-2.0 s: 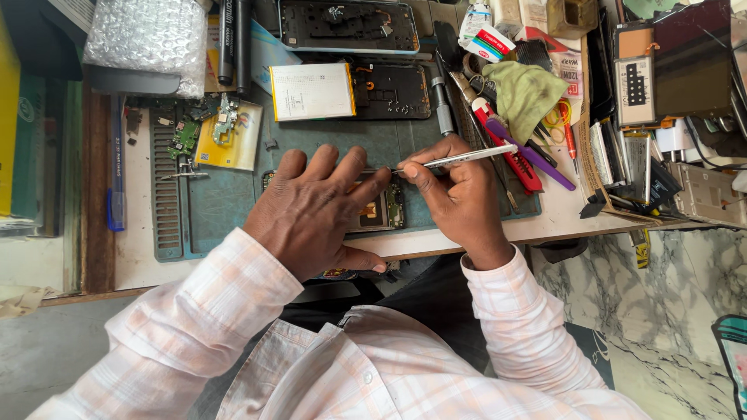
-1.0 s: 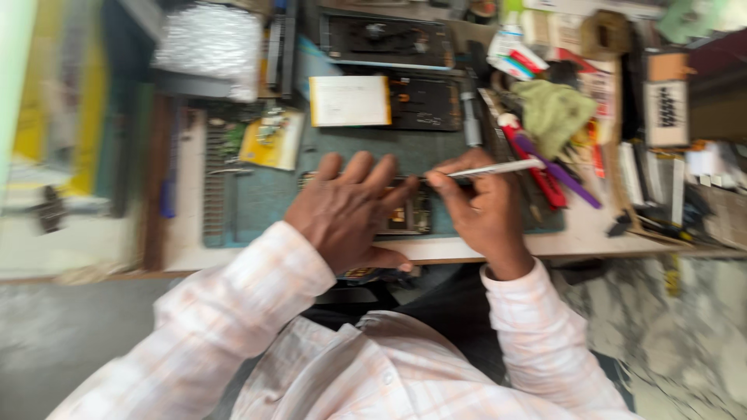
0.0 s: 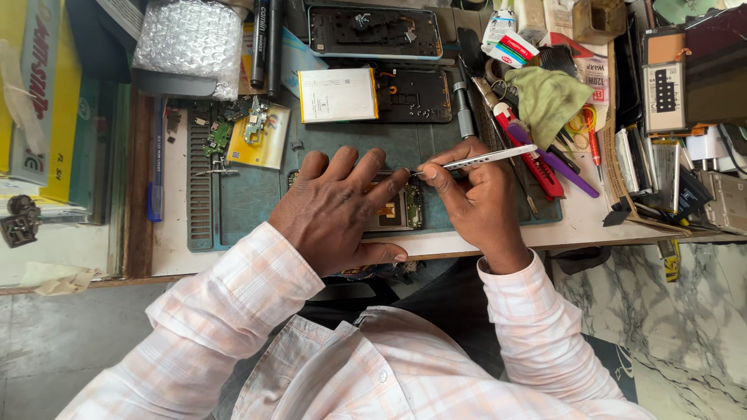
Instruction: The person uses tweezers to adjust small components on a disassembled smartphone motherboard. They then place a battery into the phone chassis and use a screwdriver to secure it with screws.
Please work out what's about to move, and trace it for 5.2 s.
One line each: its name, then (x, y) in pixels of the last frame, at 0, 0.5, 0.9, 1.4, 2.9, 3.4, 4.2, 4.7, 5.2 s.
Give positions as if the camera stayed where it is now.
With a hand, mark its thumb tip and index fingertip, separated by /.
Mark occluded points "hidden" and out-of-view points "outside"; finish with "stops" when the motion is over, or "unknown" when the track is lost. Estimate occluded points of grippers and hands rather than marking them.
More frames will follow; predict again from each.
silver metal tweezers: (476, 160) (474, 163) (472, 164) (504, 153) (468, 222) (465, 219) (468, 215) (470, 201) (513, 182)
opened smartphone with exposed motherboard: (356, 202) (355, 202) (354, 203) (360, 200) (366, 218) (366, 216) (368, 210) (364, 205) (357, 199)
left hand: (402, 263)/(401, 170) (403, 261)/(402, 171) (404, 261)/(403, 169) (412, 250)/(397, 164) (441, 213)/(411, 207) (439, 210)/(410, 210) (439, 204)/(408, 204) (425, 194)/(408, 188) (402, 190)/(403, 169)
right hand: (426, 169)/(435, 166) (423, 170)/(434, 167) (421, 171)/(432, 170) (465, 156)/(464, 156) (449, 212)/(437, 182) (446, 211)/(439, 190) (449, 208)/(441, 187) (448, 208)/(445, 180) (568, 161)/(491, 160)

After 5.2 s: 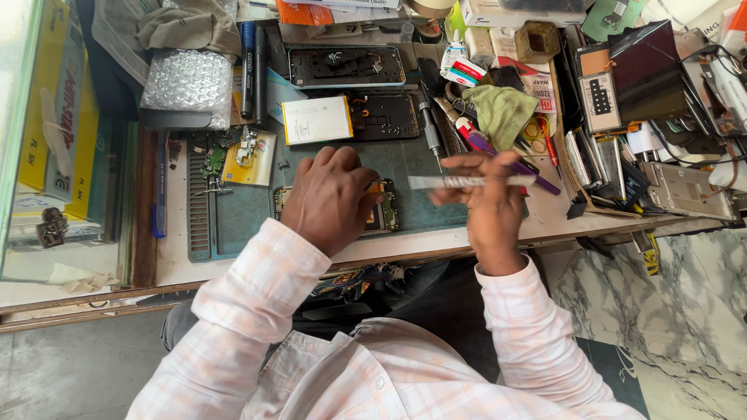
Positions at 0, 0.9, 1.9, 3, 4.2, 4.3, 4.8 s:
silver metal tweezers: (469, 182) (434, 168) stops
left hand: (375, 198)/(374, 181) (380, 232)/(353, 184) (382, 233)/(354, 185) (380, 231)/(369, 184) (391, 263)/(375, 183) stops
right hand: (509, 158)/(450, 166) (407, 173)/(403, 175) (406, 173)/(402, 176) (401, 173)/(401, 178) stops

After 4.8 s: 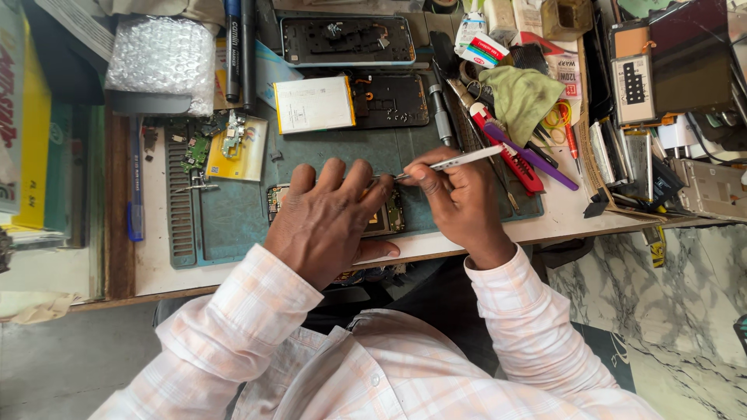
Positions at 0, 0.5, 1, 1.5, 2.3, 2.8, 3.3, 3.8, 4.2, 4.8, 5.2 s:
left hand: (395, 258)/(386, 176) (396, 266)/(382, 182) (390, 264)/(385, 182) (395, 254)/(382, 188) (397, 247)/(381, 173) (399, 247)/(372, 175) stops

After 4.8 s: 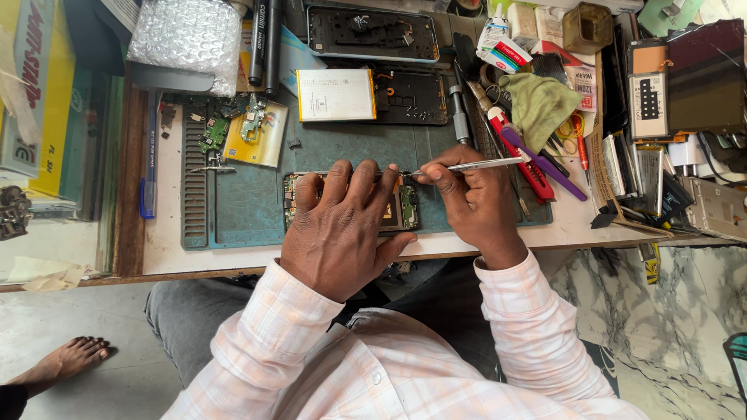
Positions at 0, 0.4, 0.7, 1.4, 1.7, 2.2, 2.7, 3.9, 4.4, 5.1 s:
left hand: (410, 240)/(388, 165) (410, 240)/(389, 166) (409, 241)/(387, 166) (410, 241)/(388, 167) (411, 242)/(390, 168) (412, 241)/(390, 166) (410, 242)/(390, 168) (409, 241)/(395, 174) (405, 252)/(401, 169) (399, 255)/(403, 174)

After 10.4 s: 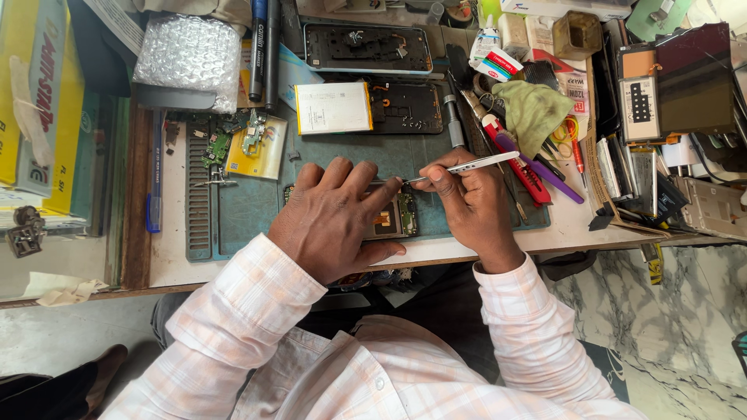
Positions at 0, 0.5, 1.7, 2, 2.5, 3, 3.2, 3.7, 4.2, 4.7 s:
left hand: (401, 258)/(392, 178) (402, 254)/(394, 182) (399, 253)/(393, 182) (399, 250)/(394, 183) (402, 249)/(396, 185) (402, 249)/(396, 185) (402, 248)/(396, 185) (396, 255)/(385, 175) (399, 252)/(372, 184) (398, 253)/(374, 186)

